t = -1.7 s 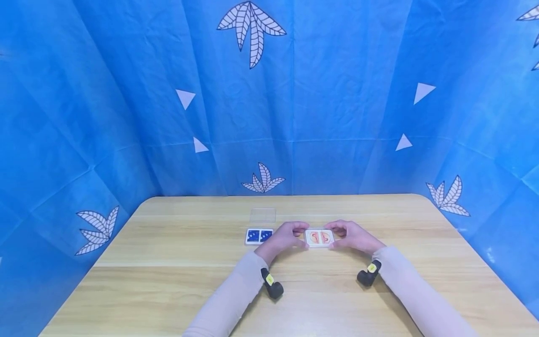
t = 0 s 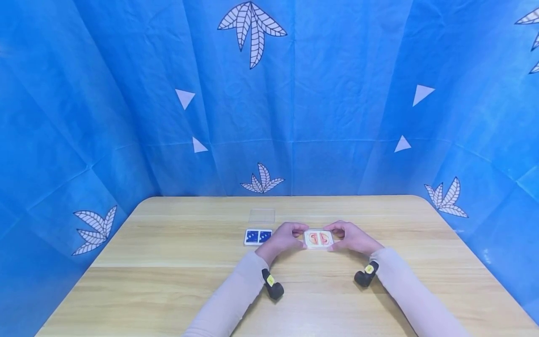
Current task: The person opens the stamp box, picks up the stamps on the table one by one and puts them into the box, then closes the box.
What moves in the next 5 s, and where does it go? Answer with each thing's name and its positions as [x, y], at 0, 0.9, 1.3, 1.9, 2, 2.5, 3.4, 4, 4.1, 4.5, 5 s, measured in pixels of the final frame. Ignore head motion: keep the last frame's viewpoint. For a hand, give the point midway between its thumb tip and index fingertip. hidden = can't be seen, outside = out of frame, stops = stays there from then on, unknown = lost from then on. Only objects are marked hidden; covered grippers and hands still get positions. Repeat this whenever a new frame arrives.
left hand: [305, 239] [305, 237] [296, 232] [283, 227] [280, 227] [260, 224] [245, 232] [244, 235] stops
right hand: [323, 241] [324, 237] [324, 235] [323, 231] [322, 230] [306, 225] [277, 213] [271, 212] [271, 212] [270, 215] [266, 216]

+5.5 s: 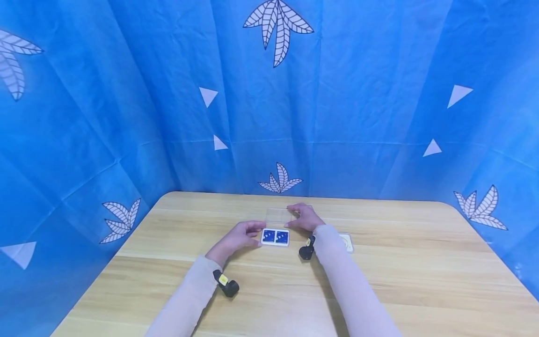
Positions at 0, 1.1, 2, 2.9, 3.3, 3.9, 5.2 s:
clear plastic box lid: [279, 216] [282, 217] [285, 219] [280, 231] [275, 237] stops
right hand: [283, 217] [288, 216] [289, 220] [286, 233] [279, 237] stops

